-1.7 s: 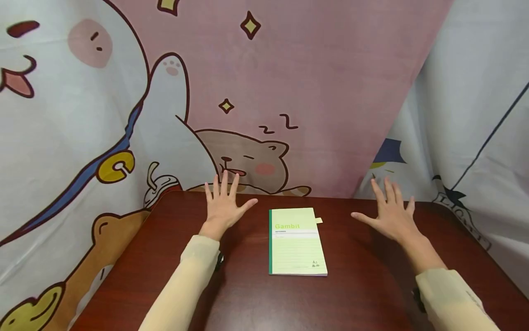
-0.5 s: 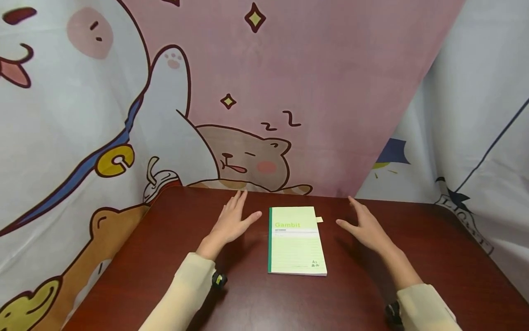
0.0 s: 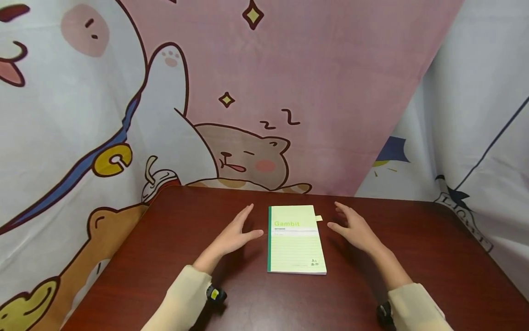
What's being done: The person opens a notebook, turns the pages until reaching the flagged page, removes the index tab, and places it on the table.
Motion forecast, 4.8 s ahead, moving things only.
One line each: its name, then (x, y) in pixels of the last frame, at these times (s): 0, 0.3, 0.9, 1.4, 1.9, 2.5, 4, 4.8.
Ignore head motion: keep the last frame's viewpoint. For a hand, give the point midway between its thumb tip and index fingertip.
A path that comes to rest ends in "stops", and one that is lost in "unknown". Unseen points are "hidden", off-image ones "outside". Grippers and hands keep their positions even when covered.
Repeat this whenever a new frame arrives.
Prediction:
light green notebook: (294, 237) (294, 237) (294, 237) (295, 238) (295, 236) (296, 234) (278, 235) (271, 235)
left hand: (263, 218) (268, 226) (275, 237) (280, 238) (281, 238) (281, 242) (250, 211) (230, 228)
right hand: (338, 213) (332, 215) (323, 224) (322, 228) (323, 223) (320, 214) (273, 236) (325, 205)

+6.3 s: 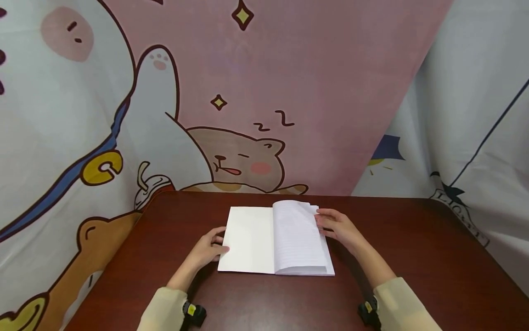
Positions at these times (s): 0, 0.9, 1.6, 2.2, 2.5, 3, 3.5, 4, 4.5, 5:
right hand: (323, 215) (313, 206) (299, 201) (282, 207) (275, 209) (265, 212) (267, 215) (276, 211) (293, 205) (313, 203)

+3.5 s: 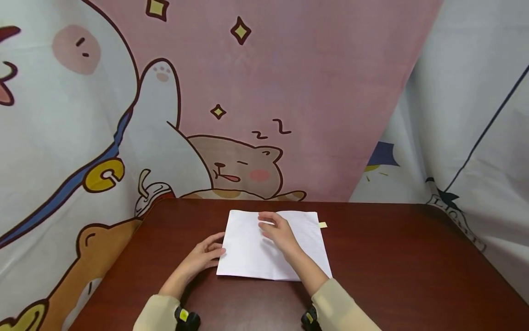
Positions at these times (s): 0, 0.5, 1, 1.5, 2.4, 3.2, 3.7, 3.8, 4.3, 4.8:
right hand: (265, 220) (275, 216) (291, 210) (310, 208) (324, 219) (326, 218) (324, 226) (324, 226) stops

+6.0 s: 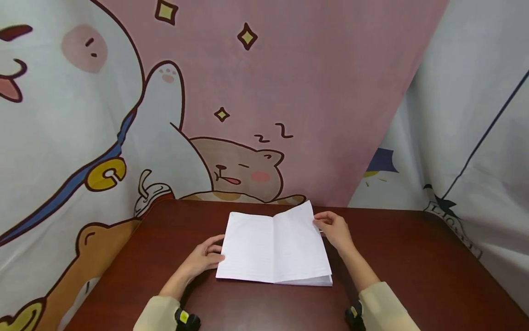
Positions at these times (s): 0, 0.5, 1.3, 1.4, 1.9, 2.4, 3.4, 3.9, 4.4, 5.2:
right hand: (321, 219) (313, 212) (295, 217) (291, 219) (278, 232) (273, 241) (272, 241) (287, 228) (303, 223) (323, 221)

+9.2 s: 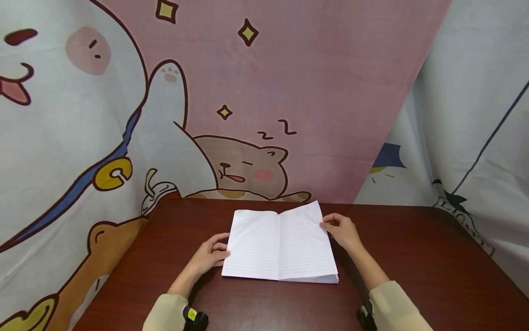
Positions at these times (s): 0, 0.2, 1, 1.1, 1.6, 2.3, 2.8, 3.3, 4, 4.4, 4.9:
right hand: (328, 224) (327, 221) (321, 214) (320, 215) (311, 219) (293, 230) (283, 235) (275, 234) (260, 244) (268, 233) (290, 214)

